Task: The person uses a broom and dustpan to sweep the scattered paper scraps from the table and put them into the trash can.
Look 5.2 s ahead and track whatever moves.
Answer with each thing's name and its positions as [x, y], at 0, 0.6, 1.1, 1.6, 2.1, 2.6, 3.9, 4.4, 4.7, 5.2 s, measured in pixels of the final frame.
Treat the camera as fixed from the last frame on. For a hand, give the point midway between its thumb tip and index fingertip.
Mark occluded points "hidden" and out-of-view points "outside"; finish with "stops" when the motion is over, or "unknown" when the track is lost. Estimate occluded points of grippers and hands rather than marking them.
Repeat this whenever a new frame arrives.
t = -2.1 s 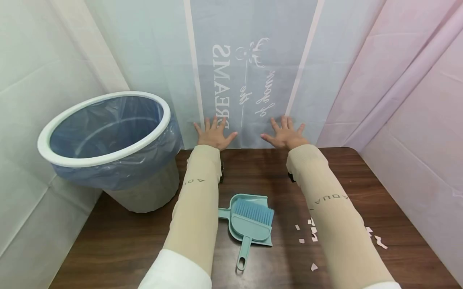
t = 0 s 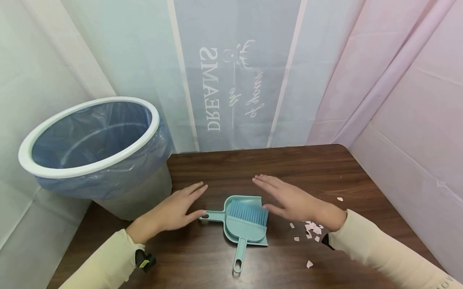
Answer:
small teal hand brush: [245, 229] [245, 229] [245, 227] [245, 226] [251, 216] [248, 205] [294, 190] [305, 210] [314, 230] [315, 235]
left hand: [209, 200] [217, 215] [221, 216] [222, 218] [222, 219] [224, 220] stops
right hand: [261, 195] [243, 250] [236, 263] [240, 261] [255, 234] [256, 210] [304, 183] [313, 199] [315, 215] [316, 220]

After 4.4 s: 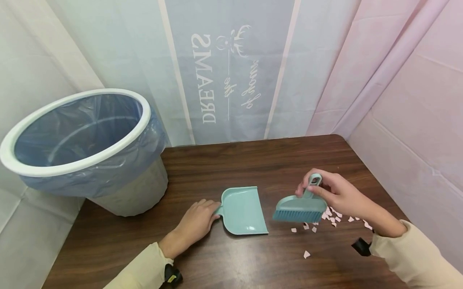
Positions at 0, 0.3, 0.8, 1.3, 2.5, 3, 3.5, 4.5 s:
small teal hand brush: [303, 203] [312, 223] [313, 228] [308, 209] [317, 197] [312, 202] [300, 202] [293, 188]
bunch of pink paper scraps: [306, 226] [306, 226] [306, 226] [306, 226] [306, 226] [303, 215] [292, 217] [292, 215]
right hand: [311, 191] [313, 207] [313, 212] [315, 195] [329, 185] [320, 187] [311, 185] [301, 184]

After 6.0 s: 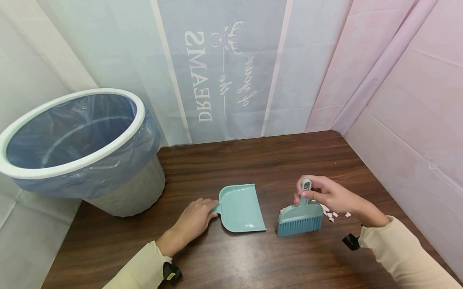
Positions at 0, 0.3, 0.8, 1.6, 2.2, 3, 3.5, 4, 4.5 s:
small teal hand brush: [302, 211] [299, 204] [303, 188] [305, 199] [293, 203] [276, 202] [266, 201] [259, 200] [261, 194]
bunch of pink paper scraps: hidden hidden [288, 212] [288, 212] [285, 211] [268, 212] [259, 211] [251, 208] [243, 210]
right hand: [305, 197] [306, 190] [317, 170] [313, 186] [299, 188] [282, 185] [273, 183] [266, 182] [272, 177]

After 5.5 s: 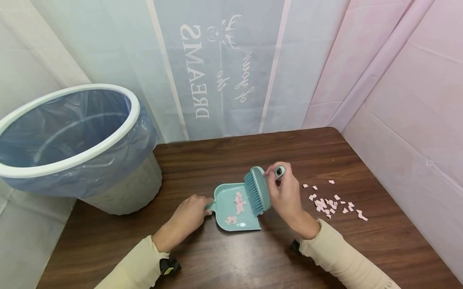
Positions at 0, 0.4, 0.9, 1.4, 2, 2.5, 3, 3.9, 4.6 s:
small teal hand brush: [260, 188] [267, 188] [268, 191] [254, 194] [257, 190] [258, 193] [246, 193] [248, 195] [252, 194]
teal plastic dustpan: [233, 207] [233, 207] [228, 207] [227, 207] [226, 206] [221, 207] [220, 208] [220, 208] [215, 204]
bunch of pink paper scraps: [237, 207] [237, 207] [233, 207] [231, 207] [231, 206] [226, 207] [224, 208] [224, 209] [220, 205]
left hand: [214, 213] [215, 209] [210, 208] [209, 209] [208, 208] [203, 208] [201, 209] [201, 210] [196, 206]
right hand: [276, 171] [278, 171] [278, 173] [264, 177] [270, 175] [267, 177] [259, 177] [263, 179] [266, 178]

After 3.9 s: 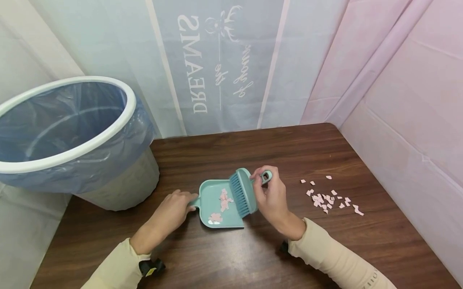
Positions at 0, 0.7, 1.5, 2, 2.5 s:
small teal hand brush: [247, 190] [250, 190] [247, 206] [266, 202] [285, 200]
teal plastic dustpan: [218, 204] [213, 199] [194, 188] [187, 184] [180, 173]
bunch of pink paper scraps: [222, 205] [218, 201] [201, 188] [195, 184] [187, 175]
left hand: [199, 206] [194, 201] [171, 195] [161, 190] [146, 181]
right hand: [262, 175] [265, 173] [258, 186] [280, 182] [300, 179]

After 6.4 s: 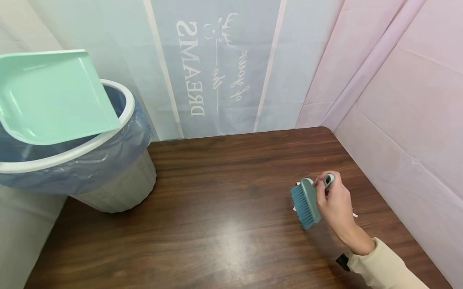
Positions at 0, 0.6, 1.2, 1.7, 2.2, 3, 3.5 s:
teal plastic dustpan: hidden hidden [165, 145] [197, 170] [214, 193] [218, 209] [216, 210]

